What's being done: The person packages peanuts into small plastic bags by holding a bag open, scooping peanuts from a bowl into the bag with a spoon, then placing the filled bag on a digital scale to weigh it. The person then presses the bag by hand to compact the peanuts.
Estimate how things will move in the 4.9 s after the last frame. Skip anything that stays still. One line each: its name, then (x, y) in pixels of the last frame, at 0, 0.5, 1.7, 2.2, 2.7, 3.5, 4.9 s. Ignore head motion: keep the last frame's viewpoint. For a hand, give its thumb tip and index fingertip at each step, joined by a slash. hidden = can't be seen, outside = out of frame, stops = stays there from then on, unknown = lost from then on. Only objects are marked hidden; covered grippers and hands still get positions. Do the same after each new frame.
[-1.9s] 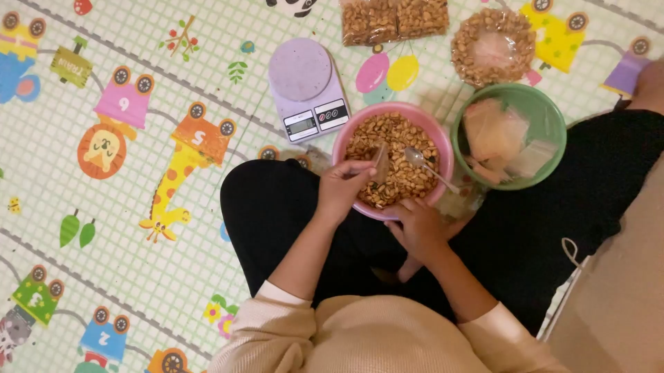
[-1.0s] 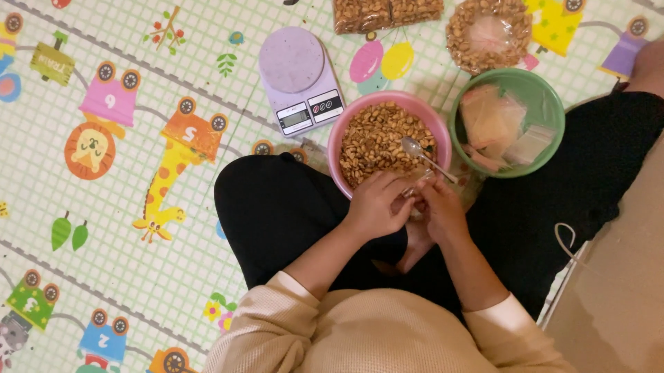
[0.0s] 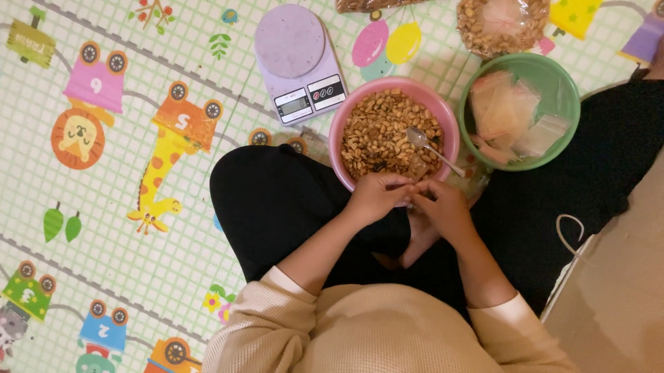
small clear plastic bag: (414, 176) (412, 179) (424, 194) (422, 189) (427, 196) (404, 168) (316, 133)
left hand: (409, 190)/(412, 183) (406, 188)/(406, 187) (416, 194)/(409, 192) (428, 205)/(424, 161) (435, 212)/(438, 175) (418, 182)/(410, 149) (318, 131)/(312, 110)
right hand: (413, 198)/(412, 192) (413, 196)/(415, 194) (433, 184)/(438, 179) (440, 189)/(431, 185) (438, 194)/(440, 186) (442, 178)/(449, 162) (441, 170)/(459, 161)

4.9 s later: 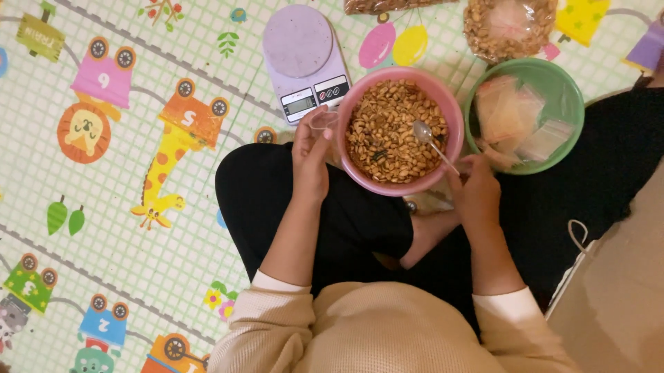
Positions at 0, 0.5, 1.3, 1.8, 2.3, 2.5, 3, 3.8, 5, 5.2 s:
small clear plastic bag: (327, 130) (341, 131) (332, 128) stops
metal spoon: (434, 146) (450, 121) (390, 107) (385, 133) (380, 165) (377, 171) (398, 142) (410, 129) (378, 155) (382, 148)
left hand: (329, 128)/(323, 106) (341, 126)/(337, 108) (330, 121)/(327, 105) stops
right hand: (447, 171)/(465, 162) (463, 143)/(464, 137) (408, 118)/(402, 112) (398, 135)/(394, 132) (405, 172)/(400, 168) (393, 182)/(397, 189) (407, 154)/(410, 155) (422, 141)/(423, 138) (394, 158)/(391, 155) (394, 145)/(395, 144)

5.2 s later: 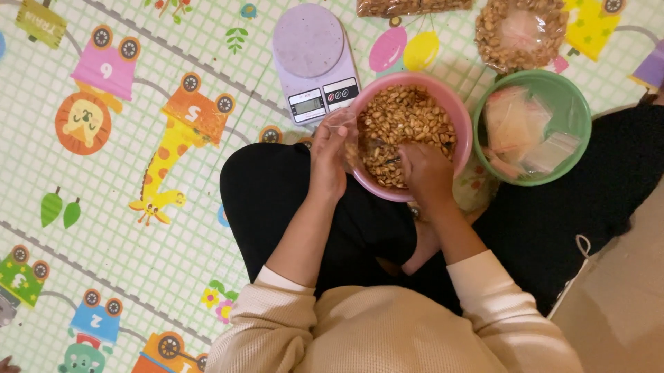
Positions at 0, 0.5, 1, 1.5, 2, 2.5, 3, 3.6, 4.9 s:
metal spoon: (389, 153) (396, 109) (393, 145) (394, 128) (405, 153) (403, 143) (395, 139) (413, 128) (398, 145)
right hand: (402, 152)/(403, 150) (411, 108)/(409, 106) (402, 135)/(401, 140) (402, 124)/(405, 124) (424, 148)/(418, 148) (420, 143)/(417, 141) (409, 141)/(400, 140) (427, 134)/(426, 135) (413, 146)/(410, 146)

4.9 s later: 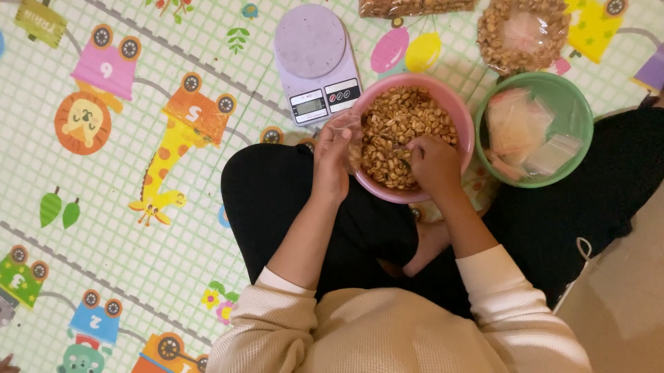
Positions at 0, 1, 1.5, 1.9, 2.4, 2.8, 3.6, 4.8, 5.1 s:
small clear plastic bag: (350, 135) (351, 135) (350, 135) (350, 135) (349, 134) (336, 130) (348, 129) (393, 147) (383, 139)
metal spoon: (399, 146) (397, 147) (397, 148) (408, 142) (397, 141) (397, 138) (408, 144) (415, 153) (452, 136)
left hand: (346, 127)/(345, 111) (347, 127)/(346, 110) (347, 128)/(344, 110) (347, 128)/(346, 110) (347, 129)/(345, 111) (339, 127)/(331, 108) (355, 129)/(345, 104) (406, 162)/(402, 125) (389, 153)/(388, 118)
right hand: (414, 147)/(411, 147) (411, 145)/(407, 147) (407, 145)/(403, 145) (423, 141)/(414, 141) (406, 139)/(402, 139) (407, 138)/(401, 138) (421, 144)/(418, 143) (431, 158)/(418, 145) (489, 154)/(482, 146)

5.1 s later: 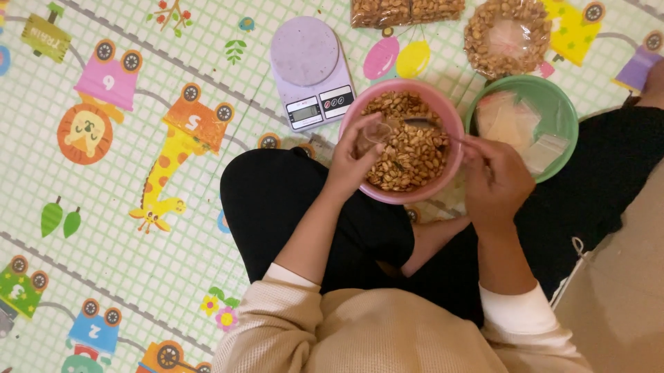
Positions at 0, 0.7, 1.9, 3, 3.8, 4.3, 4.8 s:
small clear plastic bag: (373, 137) (352, 124) (353, 125) (374, 138) (366, 139) (354, 116) (306, 49)
metal spoon: (438, 130) (410, 149) (394, 152) (410, 129) (438, 153) (431, 158) (426, 155)
left hand: (379, 150)/(378, 116) (349, 129)/(353, 99) (356, 130)/(347, 99) (388, 152)/(380, 115) (342, 126)/(370, 108) (350, 109)/(353, 99) (286, 47)/(286, 44)
right hand: (473, 145)/(467, 137) (426, 157)/(418, 149) (405, 154)/(400, 150) (434, 129)/(427, 122) (465, 173)/(461, 162) (451, 173)/(448, 163) (447, 170)/(443, 158)

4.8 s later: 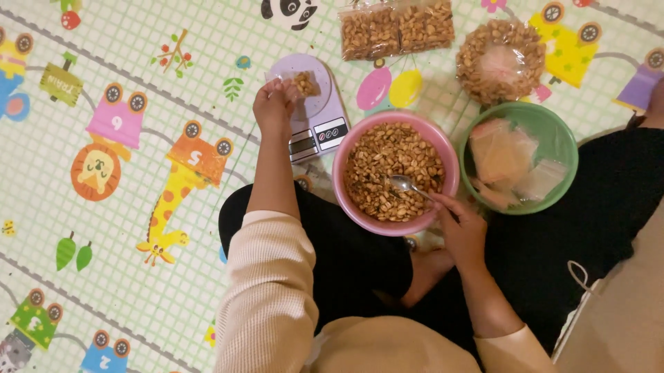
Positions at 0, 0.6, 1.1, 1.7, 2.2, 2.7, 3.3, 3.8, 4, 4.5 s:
small clear plastic bag: (297, 85) (289, 84) (289, 84) (289, 84) (287, 84) (290, 86) (334, 165) (376, 187) stops
metal spoon: (415, 190) (414, 186) (412, 186) (411, 185) (411, 186) (411, 186) (438, 175) (431, 161) stops
left hand: (276, 85)/(276, 81) (258, 94)/(246, 91) (252, 99)/(244, 96) (262, 91)/(256, 97) (273, 94)/(265, 99) (276, 93)/(275, 95) (308, 148)/(319, 148) (396, 202)/(392, 179) (400, 203)/(396, 183) (398, 200)/(392, 186)
right hand: (437, 205)/(432, 193) (434, 202)/(429, 192) (432, 202)/(429, 192) (432, 202)/(428, 192) (432, 201)/(427, 191) (429, 203)/(425, 194) (451, 193)/(449, 183) (440, 173)/(438, 168) (449, 170)/(445, 164) (438, 169)/(433, 163)

